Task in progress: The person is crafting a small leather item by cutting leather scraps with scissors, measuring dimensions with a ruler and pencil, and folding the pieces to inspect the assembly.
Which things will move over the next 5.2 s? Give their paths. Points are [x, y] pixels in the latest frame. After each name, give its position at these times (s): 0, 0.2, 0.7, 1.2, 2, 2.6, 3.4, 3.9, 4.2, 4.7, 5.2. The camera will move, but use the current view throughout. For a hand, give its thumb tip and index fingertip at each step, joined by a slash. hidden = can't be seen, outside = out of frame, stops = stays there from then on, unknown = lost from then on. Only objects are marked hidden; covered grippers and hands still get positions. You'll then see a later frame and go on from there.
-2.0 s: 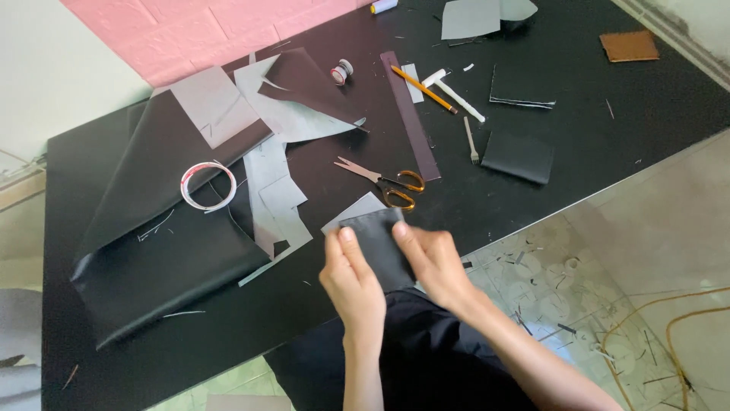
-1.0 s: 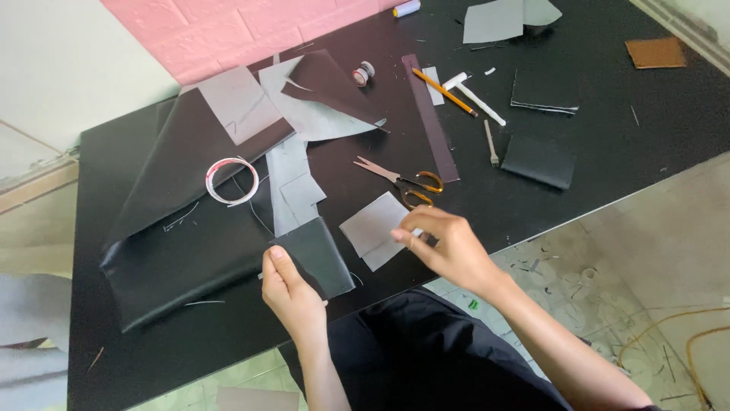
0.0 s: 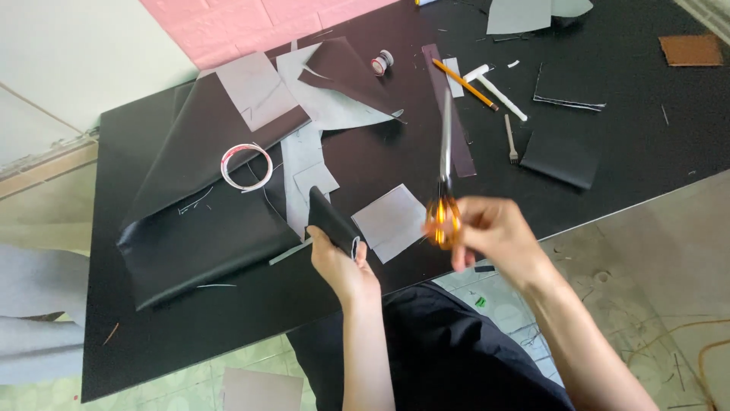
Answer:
black stitched leather wallet: [334, 223] [347, 219] [346, 214] [348, 215] [384, 215] [371, 221] [370, 233] [339, 224] [337, 224] [368, 232] [393, 237]
orange-handled scissors: [445, 183] [427, 251] [445, 291] [440, 297] [449, 281] [424, 315] [420, 323] [444, 289] [459, 270] [454, 191] [476, 181]
left hand: [309, 223]/[336, 229] [322, 224]/[342, 208] [315, 219]/[340, 211] [313, 221]/[342, 217] [351, 214]/[370, 209] [353, 212]/[375, 234] [349, 213]/[373, 216] [298, 228]/[323, 235] [300, 242]/[297, 228] [333, 249]/[344, 237] [361, 255]/[370, 238]
right hand: [440, 230]/[438, 233] [446, 298]/[433, 299] [449, 316]/[466, 360] [443, 319]/[459, 362] [453, 297]/[455, 334] [409, 338]/[441, 340] [402, 348]/[443, 344] [436, 315]/[467, 309] [493, 286]/[487, 274] [475, 213]/[479, 189] [408, 242]/[406, 215]

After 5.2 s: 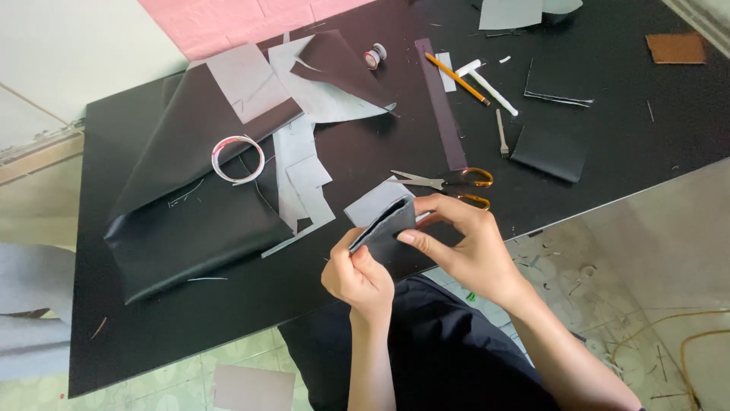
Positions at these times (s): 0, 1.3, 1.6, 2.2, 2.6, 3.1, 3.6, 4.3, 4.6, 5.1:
black stitched leather wallet: [388, 231] [406, 195] [406, 202] [407, 208] [415, 215] [415, 214] [414, 215] [414, 190] [417, 188] [415, 207]
left hand: [356, 249]/[365, 232] [366, 211]/[375, 201] [357, 209]/[371, 201] [343, 216]/[357, 209] [337, 216]/[351, 209] [341, 216]/[355, 209] [343, 214]/[356, 207] [389, 217]/[391, 209] [407, 218]/[393, 194] [373, 219]/[374, 212]
right hand: [403, 235]/[401, 208] [456, 198]/[447, 186] [457, 197]/[448, 187] [460, 183]/[450, 170] [460, 187]/[443, 184] [463, 182]/[444, 186] [468, 178]/[448, 177] [409, 220]/[413, 188] [413, 219]/[411, 193] [435, 203]/[441, 169]

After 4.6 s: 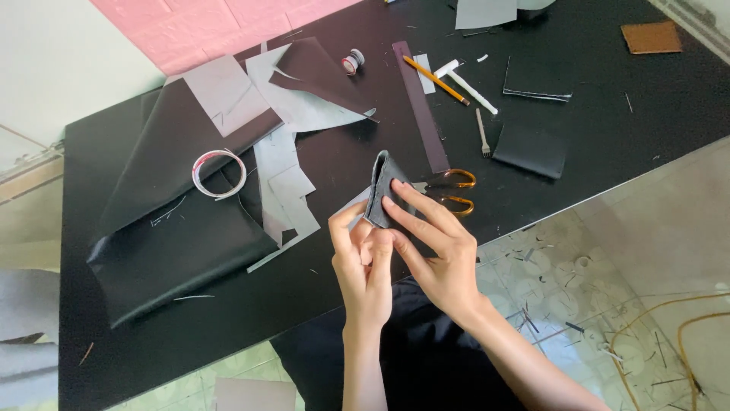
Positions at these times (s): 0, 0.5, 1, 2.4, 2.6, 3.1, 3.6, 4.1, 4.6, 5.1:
black stitched leather wallet: [390, 196] [389, 216] [399, 236] [390, 236] [398, 243] [405, 252] [401, 251] [391, 234] [381, 212] [383, 213]
left hand: [381, 227]/[367, 203] [349, 229]/[349, 222] [351, 247]/[370, 256] [354, 234]/[360, 225] [357, 244]/[371, 245] [352, 252]/[370, 261] [355, 256]/[366, 258] [356, 230]/[351, 225] [364, 220]/[354, 204] [323, 220]/[327, 209]
right hand: [388, 228]/[383, 202] [409, 210]/[411, 176] [438, 221]/[423, 222] [420, 219]/[418, 217] [429, 224]/[422, 228] [442, 228]/[424, 229] [440, 232]/[428, 230] [427, 214]/[423, 207] [377, 266]/[400, 188] [451, 206]/[415, 191]

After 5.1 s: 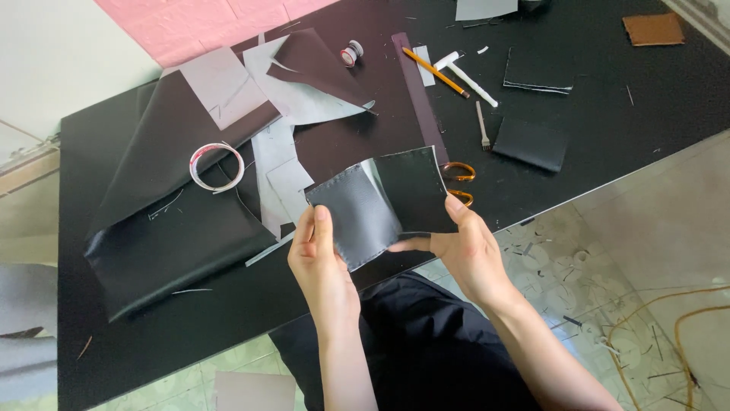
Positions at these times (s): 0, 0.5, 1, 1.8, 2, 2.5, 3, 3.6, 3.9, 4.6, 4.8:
black stitched leather wallet: [382, 205] [388, 208] [393, 212] [345, 208] [334, 209] [343, 208] [353, 207] stops
orange-handled scissors: [444, 182] [444, 182] [444, 182] [444, 182] [444, 182] [432, 180] [485, 175] [416, 282] [422, 286] [410, 299] [415, 299]
left hand: [321, 212]/[326, 202] [350, 215]/[346, 204] [353, 217]/[346, 200] [305, 220]/[295, 206] [297, 218]/[290, 206] [306, 209]/[303, 199] [314, 217]/[304, 203] [308, 216]/[313, 238] [306, 218]/[313, 233] [305, 218]/[308, 210] [307, 216]/[315, 221]
right hand: [451, 198]/[415, 183] [452, 188]/[416, 204] [428, 203]/[418, 212] [469, 181]/[466, 160] [472, 180]/[465, 173] [450, 195]/[459, 183] [462, 208]/[470, 197] [417, 308]/[425, 325] [429, 305]/[419, 316] [414, 314]/[420, 329] [417, 311]/[424, 327]

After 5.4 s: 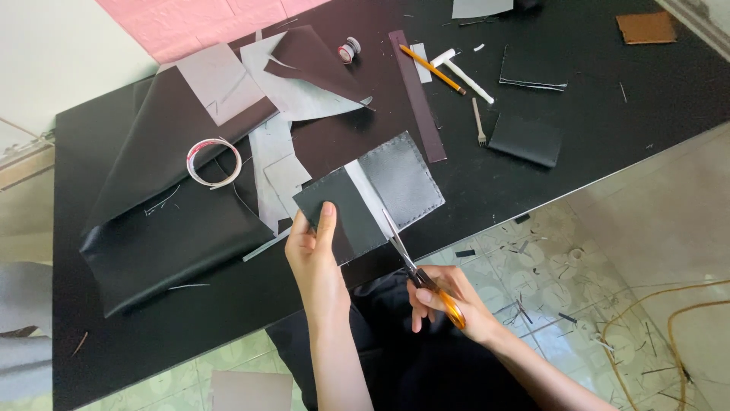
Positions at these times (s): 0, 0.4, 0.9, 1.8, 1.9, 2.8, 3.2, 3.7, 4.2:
black stitched leather wallet: [370, 198] [375, 194] [393, 219] [424, 232] [423, 230] [390, 215] [391, 215] [391, 218] [385, 210]
orange-handled scissors: [413, 269] [425, 267] [508, 197] [481, 175] [480, 175] [460, 198] [461, 194] [470, 204] [463, 176]
left hand: [330, 204]/[337, 206] [334, 203]/[344, 204] [350, 219]/[350, 211] [417, 236]/[402, 195] [418, 239]/[390, 174] [387, 215]/[368, 205] [393, 216]/[371, 196] [394, 221]/[385, 206] [360, 212]/[388, 201]
right hand: [411, 293]/[419, 309] [426, 298]/[406, 277] [431, 202]/[463, 203] [438, 199]/[423, 189] [437, 203]/[428, 187] [410, 234]/[420, 209] [405, 226]/[417, 211] [403, 237]/[409, 210] [413, 199]/[408, 196]

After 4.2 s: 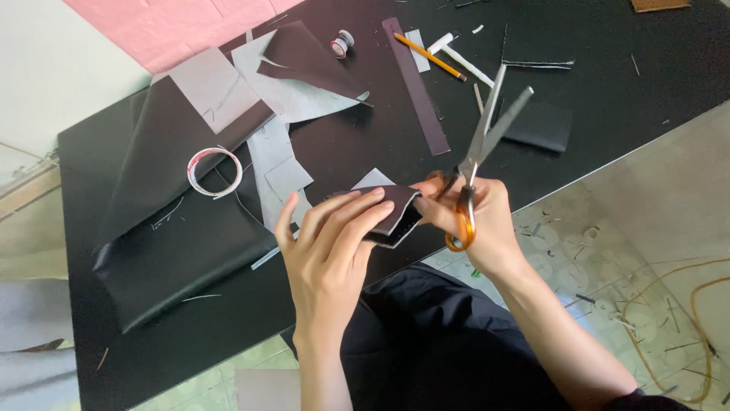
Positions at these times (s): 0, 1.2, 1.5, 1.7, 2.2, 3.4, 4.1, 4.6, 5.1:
black stitched leather wallet: [388, 213] [354, 215] [354, 214] [358, 216] [369, 209] [365, 230] [363, 224] [377, 217] [376, 213]
orange-handled scissors: [467, 174] [449, 185] [439, 182] [435, 174] [433, 166] [410, 170] [404, 164] [426, 159] [429, 163]
left hand: [361, 218]/[389, 206] [317, 236]/[304, 216] [344, 246]/[332, 213] [362, 234]/[345, 206] [360, 216]/[349, 202] [342, 208]/[339, 199] [338, 205]/[340, 205] [353, 205]/[347, 198] [354, 223]/[351, 211]
right hand: [416, 199]/[411, 197] [406, 223]/[409, 201] [399, 221]/[400, 204] [397, 212]/[392, 194] [385, 203]/[391, 178] [380, 213]/[385, 197] [373, 208]/[381, 191] [392, 195]/[398, 184] [392, 192]/[397, 181]

